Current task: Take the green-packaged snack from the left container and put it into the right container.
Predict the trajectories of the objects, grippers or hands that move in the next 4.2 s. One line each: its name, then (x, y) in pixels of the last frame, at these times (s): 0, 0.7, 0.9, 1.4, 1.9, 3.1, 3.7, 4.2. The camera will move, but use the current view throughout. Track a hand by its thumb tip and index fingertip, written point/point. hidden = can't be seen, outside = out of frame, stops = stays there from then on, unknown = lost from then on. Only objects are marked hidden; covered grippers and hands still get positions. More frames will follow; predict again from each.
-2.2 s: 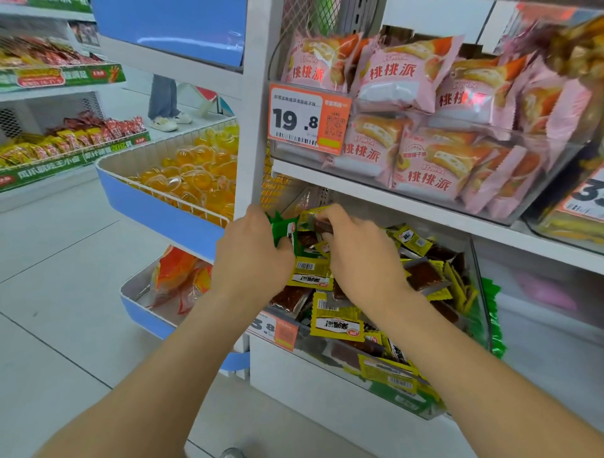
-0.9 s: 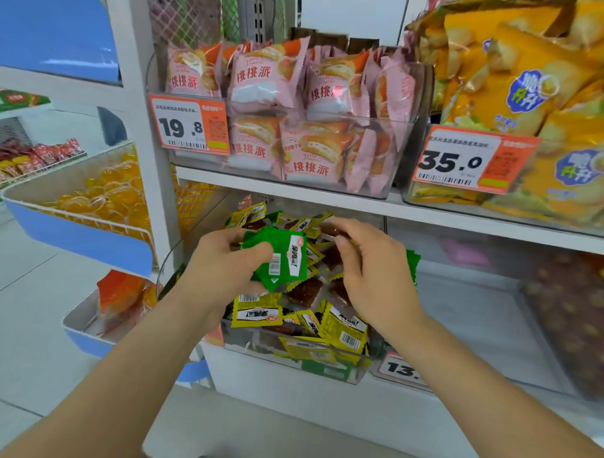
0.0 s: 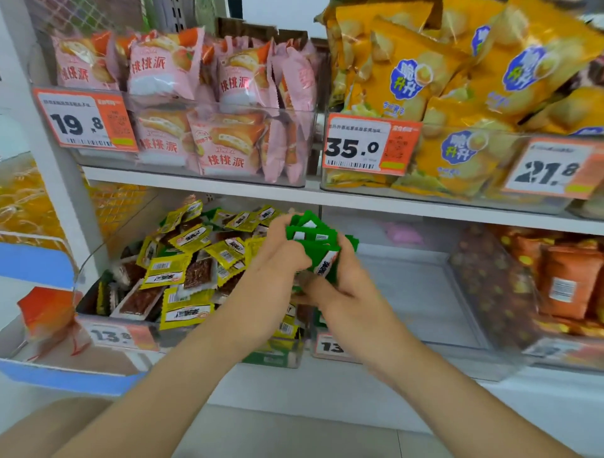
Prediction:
bunch of green snack packets: (316, 247) (341, 317) (337, 316) (336, 308) (337, 314) (336, 308) (333, 305) (334, 302)
left hand: (307, 283)/(299, 240) (326, 276)/(318, 257) (324, 274)/(319, 255) (327, 278)/(320, 260) (325, 279)/(319, 260) (323, 280)/(319, 265) (322, 274)/(317, 257) (326, 278)/(319, 260)
right hand: (303, 274)/(311, 225) (357, 330)/(340, 310) (349, 330)/(334, 306) (340, 327)/(339, 283) (349, 325)/(356, 309) (337, 326)/(344, 255) (331, 323)/(338, 265) (324, 322)/(338, 278)

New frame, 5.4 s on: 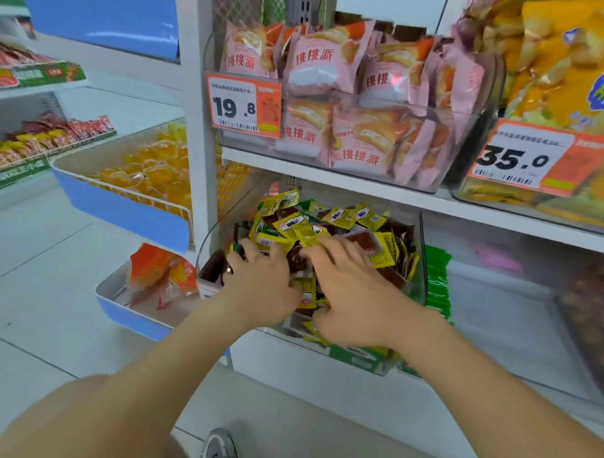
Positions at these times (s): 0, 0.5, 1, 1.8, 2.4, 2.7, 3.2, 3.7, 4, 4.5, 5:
bunch of green snack packets: hidden hidden (306, 201) (330, 217) (359, 236) (361, 246) (340, 246) (355, 239) (354, 235) (353, 237) (362, 249)
left hand: (298, 283)/(273, 264) (286, 237)/(264, 234) (272, 242)/(261, 232) (251, 212)/(257, 202) (293, 238)/(295, 191) (323, 231)/(336, 216) (338, 237)/(346, 227) (331, 231)/(350, 205) (325, 223)/(344, 200) (361, 254)/(361, 217) (364, 241)/(366, 214)
right hand: (318, 311)/(304, 254) (306, 203)/(309, 195) (309, 224)/(309, 217) (330, 227)/(305, 207) (359, 242)/(366, 220) (362, 253)/(369, 228) (409, 216)/(408, 215) (347, 252)/(350, 237) (359, 246)/(365, 236) (347, 266)/(368, 205) (397, 247)/(393, 241)

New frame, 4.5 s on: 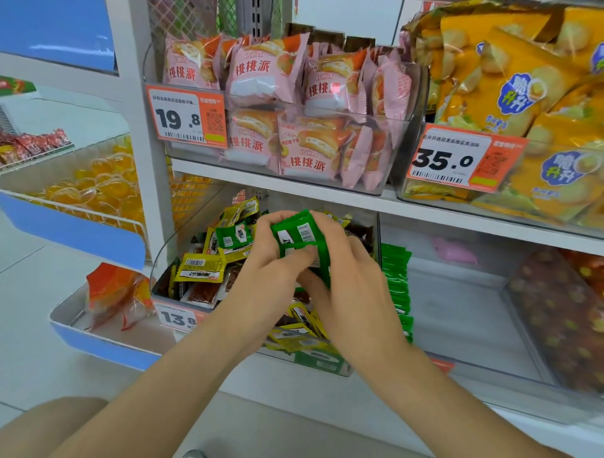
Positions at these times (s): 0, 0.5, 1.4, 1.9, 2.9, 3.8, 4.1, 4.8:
bunch of green snack packets: (302, 242) (313, 254) (403, 267) (406, 334) (392, 328) hidden hidden hidden
bunch of green snack packets: (234, 237) (234, 237) (234, 237) (234, 237) (234, 237) (247, 235) (238, 242) (237, 244)
left hand: (311, 258)/(309, 222) (313, 246)/(313, 218) (380, 242)/(400, 232) (397, 301)/(396, 268) (391, 304)/(397, 282) (235, 245)/(227, 236) (247, 248)/(224, 249) (231, 255)/(228, 245)
right hand: (299, 270)/(313, 210) (346, 248)/(343, 243) (398, 270)/(391, 239) (411, 343)/(396, 335) (403, 329)/(399, 305) (281, 228)/(280, 235) (240, 201)/(257, 204) (240, 213)/(243, 189)

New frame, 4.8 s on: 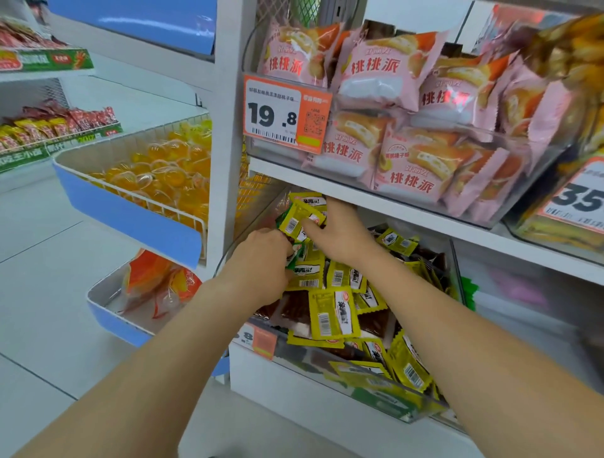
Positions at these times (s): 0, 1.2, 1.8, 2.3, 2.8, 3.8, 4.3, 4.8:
bunch of green snack packets: (294, 253) (333, 246) (359, 261) (329, 265) (345, 277) (393, 279) (419, 282) (409, 277)
left hand: (292, 266)/(287, 255) (332, 249)/(332, 249) (343, 265)/(359, 225) (320, 258)/(333, 242) (343, 269)/(355, 249) (376, 262)/(380, 236) (334, 240)/(338, 242) (335, 262)/(329, 262)
right hand: (304, 221)/(308, 195) (399, 284)/(384, 249) (432, 262)/(426, 242) (409, 278)/(391, 237) (435, 254)/(431, 218) (401, 278)/(388, 264) (427, 281)/(420, 261) (416, 275)/(411, 251)

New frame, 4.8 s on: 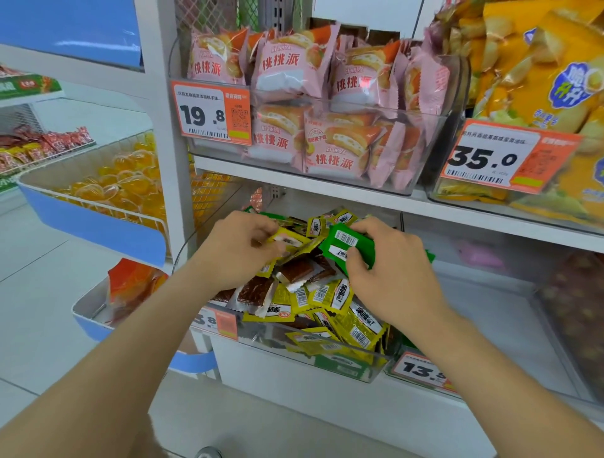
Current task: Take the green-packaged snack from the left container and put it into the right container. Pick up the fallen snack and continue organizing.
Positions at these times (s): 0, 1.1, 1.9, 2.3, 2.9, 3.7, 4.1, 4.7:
bunch of green snack packets: (347, 248) (364, 243) (374, 247) (446, 306) (448, 270) (438, 269) stops
left hand: (284, 243)/(278, 244) (273, 232)/(279, 242) (284, 237)/(274, 257) (391, 301)/(389, 284) (416, 287)/(414, 289) (417, 285)/(417, 287) (451, 300)/(447, 291) outside
right hand: (352, 245)/(348, 224) (370, 240)/(365, 231) (378, 243)/(373, 235) (438, 299)/(440, 292) (470, 286)/(464, 261) (448, 282)/(467, 261) (470, 275)/(465, 279) outside

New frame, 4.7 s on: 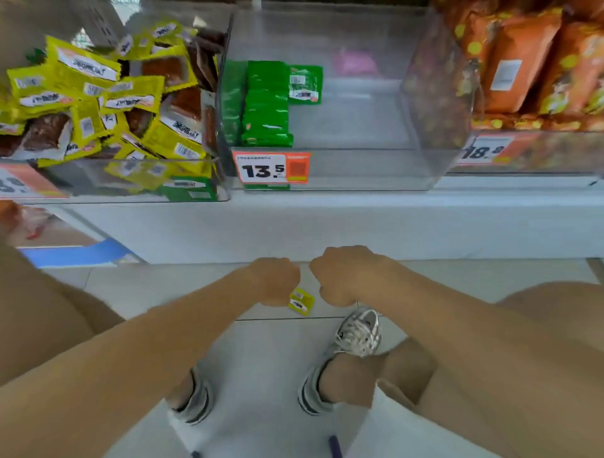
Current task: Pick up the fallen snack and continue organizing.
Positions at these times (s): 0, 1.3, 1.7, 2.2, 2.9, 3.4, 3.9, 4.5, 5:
yellow snack packet: (301, 301) (297, 274) (207, 212) hidden hidden hidden hidden hidden hidden
bunch of green snack packets: (53, 52) (53, 52) (53, 52) (53, 52) (29, 53) (28, 54) (27, 55) (53, 63) (72, 77)
left hand: (282, 291)/(282, 291) (300, 284)/(302, 275) (209, 231)/(209, 208) (70, 98)/(1, 61) (41, 94)/(14, 61) (52, 102)/(26, 76) (74, 97)/(27, 73) outside (68, 68)/(74, 55)
right hand: (328, 285)/(321, 275) (312, 250)/(310, 247) (202, 213)/(213, 205) (133, 46)/(121, 39) (21, 34)/(40, 52) outside/(14, 70) (27, 68)/outside (97, 78)/outside (87, 113)/outside

